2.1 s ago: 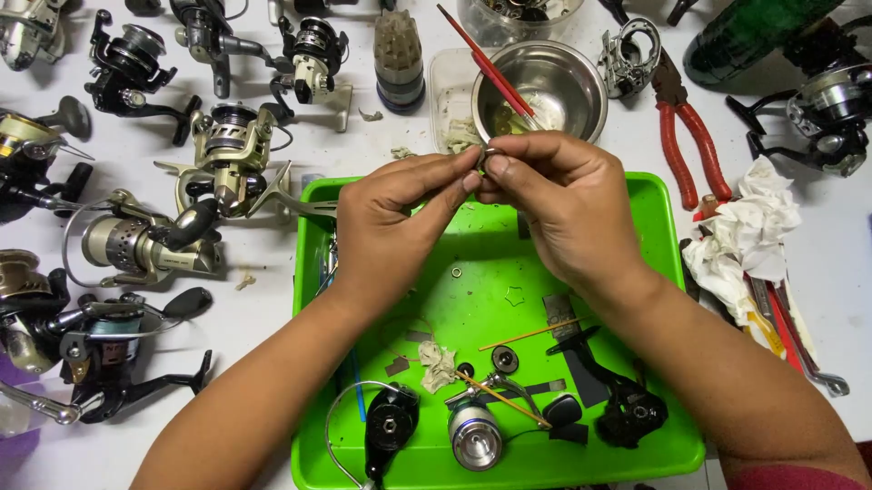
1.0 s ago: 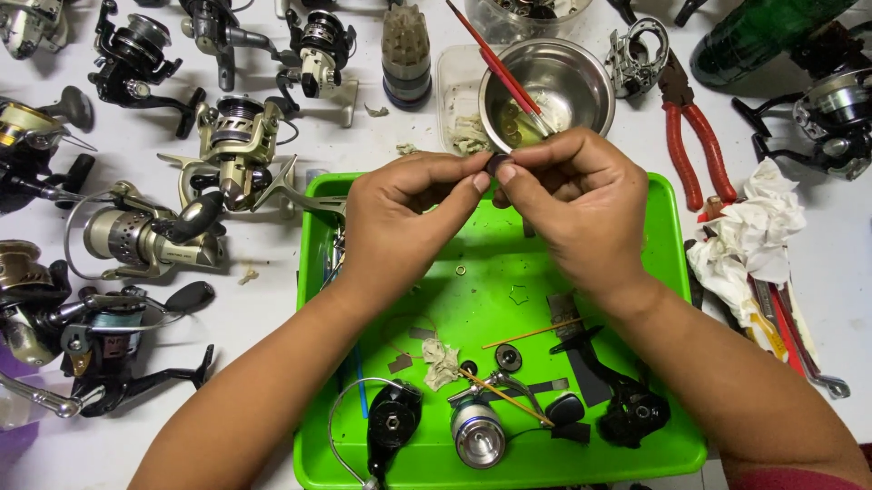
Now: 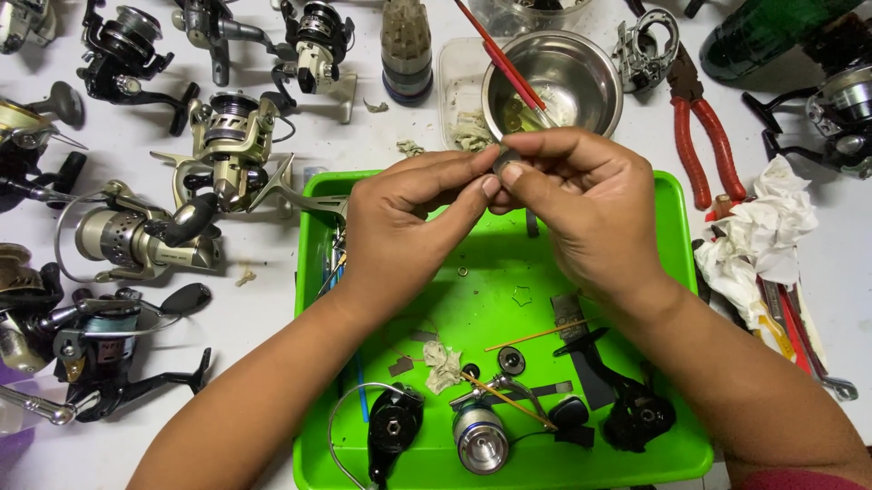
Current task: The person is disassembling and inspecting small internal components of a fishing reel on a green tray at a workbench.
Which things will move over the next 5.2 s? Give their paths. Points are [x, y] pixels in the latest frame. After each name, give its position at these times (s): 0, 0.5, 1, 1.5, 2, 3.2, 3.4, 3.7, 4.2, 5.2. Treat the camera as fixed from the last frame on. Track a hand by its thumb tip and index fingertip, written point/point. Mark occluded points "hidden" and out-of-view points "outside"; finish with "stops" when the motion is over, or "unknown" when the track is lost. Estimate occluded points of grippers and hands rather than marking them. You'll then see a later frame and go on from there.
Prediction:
small dark sandpaper piece: [507, 159] [508, 162] [498, 172] [499, 174] [498, 180] [506, 167] stops
left hand: [493, 184]/[494, 153] [491, 187]/[495, 157] [488, 188]/[482, 175] [484, 183]/[485, 172] [488, 197]/[480, 173] [494, 192]/[494, 162] [493, 190]/[495, 158] stops
right hand: [503, 172]/[506, 144] [512, 166]/[522, 157] [505, 179]/[514, 171] [508, 178]/[514, 177] [504, 183]/[507, 188] [510, 172]/[515, 181] [514, 172]/[512, 182] [516, 168]/[512, 175] [511, 173]/[515, 184] [503, 180]/[510, 171]

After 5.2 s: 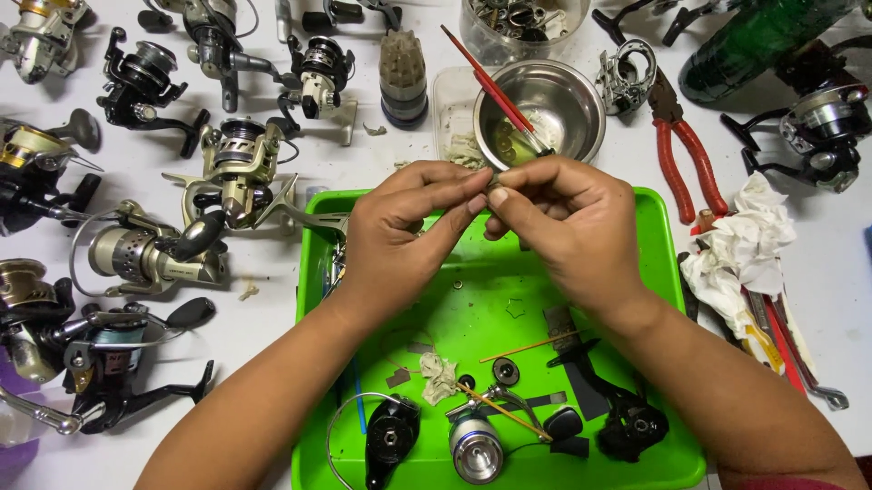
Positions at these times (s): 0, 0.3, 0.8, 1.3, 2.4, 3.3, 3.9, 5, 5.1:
right hand: [491, 197]/[497, 189] [497, 192]/[502, 186] [497, 187]/[507, 184] [494, 197]/[493, 203] [497, 198]/[497, 208] [505, 187]/[502, 197] [495, 190]/[496, 186] [496, 192]/[500, 201] [494, 194]/[497, 204]

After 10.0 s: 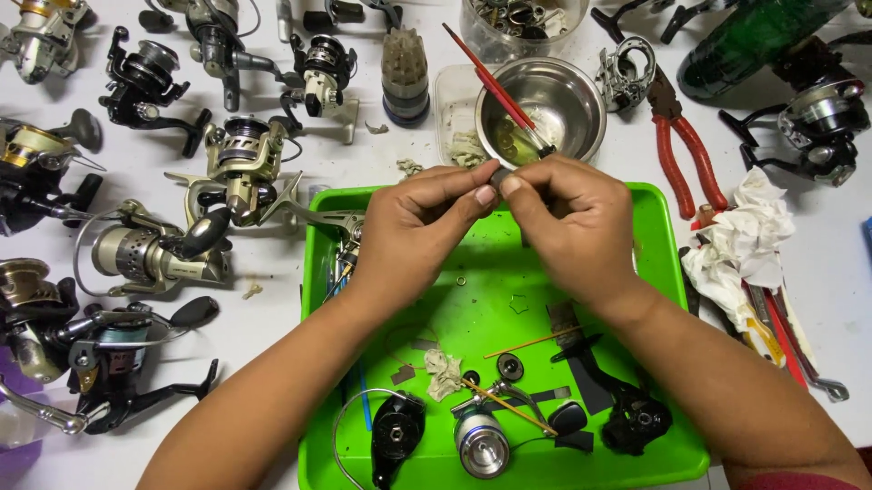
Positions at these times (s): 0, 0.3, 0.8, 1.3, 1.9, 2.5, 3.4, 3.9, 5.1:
small dark sandpaper piece: [500, 177] [502, 179] [497, 181] [499, 192] [502, 177] [514, 167] [519, 175] [525, 166] [503, 176]
left hand: [490, 194]/[496, 166] [492, 199]/[495, 170] [483, 192]/[485, 164] [489, 197]/[494, 169] [491, 193]/[491, 164] [493, 206]/[500, 160] [492, 206]/[511, 151] [497, 209]/[513, 156] [488, 191]/[486, 168]
right hand: [509, 181]/[506, 199] [503, 189]/[515, 211] [500, 190]/[498, 203] [504, 197]/[506, 217] [506, 180]/[501, 206] [523, 167]/[504, 190] [522, 174]/[509, 203] [538, 164]/[522, 191] [511, 172]/[504, 193]

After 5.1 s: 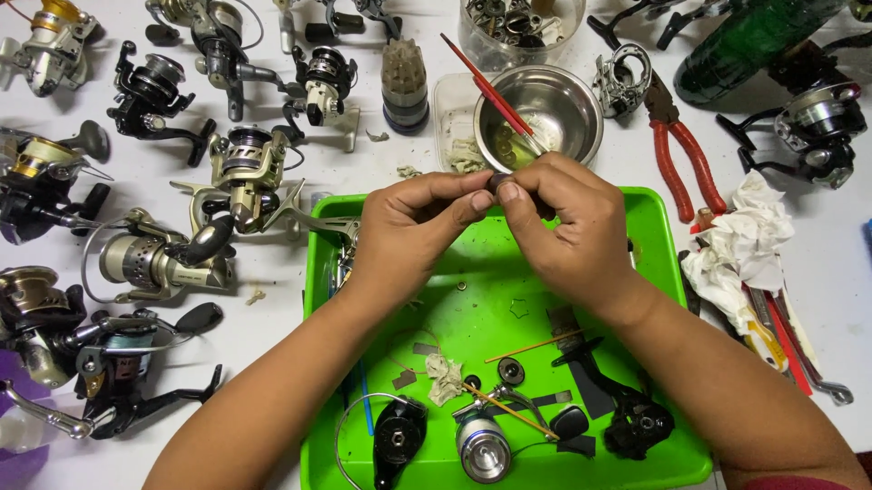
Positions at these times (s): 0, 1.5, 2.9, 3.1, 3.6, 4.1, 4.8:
tiny metal reel part: hidden hidden hidden hidden [482, 183] [487, 189] [507, 180]
left hand: [485, 197]/[483, 175] [488, 204]/[493, 177] [490, 206]/[494, 175] [477, 193]/[478, 160] [468, 190]/[464, 149] [481, 204]/[478, 160] [503, 200]/[511, 157]
right hand: [506, 178]/[500, 199] [504, 192]/[511, 221] [523, 183]/[518, 209] [519, 179]/[513, 196] [503, 190]/[502, 186] [501, 198]/[505, 191] [521, 185]/[514, 168]

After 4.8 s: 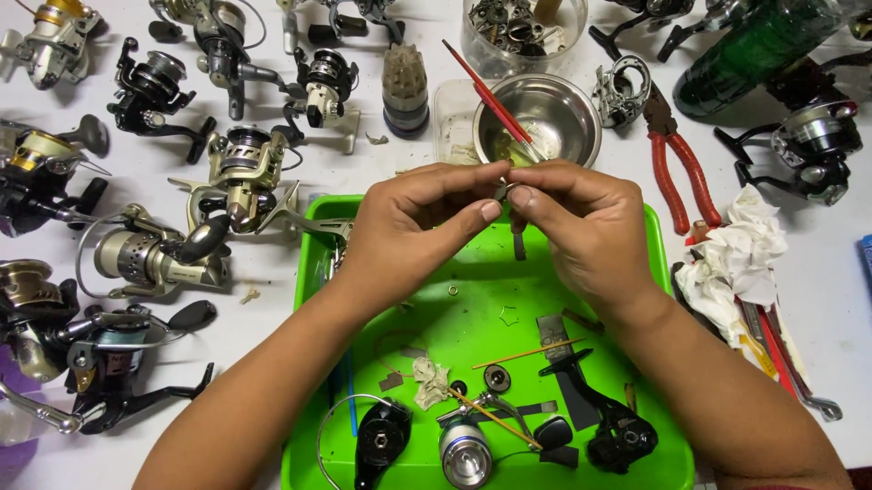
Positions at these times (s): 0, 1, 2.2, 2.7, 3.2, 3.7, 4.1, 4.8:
small dark sandpaper piece: [510, 192] [499, 186] [497, 189] [494, 185] [501, 182] [498, 180] stops
left hand: [496, 209]/[506, 166] [487, 201]/[487, 186] [483, 203]/[491, 183] [483, 203]/[486, 183] [483, 199]/[482, 178] stops
right hand: [516, 194]/[509, 177] [502, 191]/[512, 182] [502, 191]/[513, 185] [502, 194]/[506, 172] [505, 192]/[518, 168] [508, 188]/[517, 178] [496, 196]/[508, 186] [499, 193]/[511, 186]

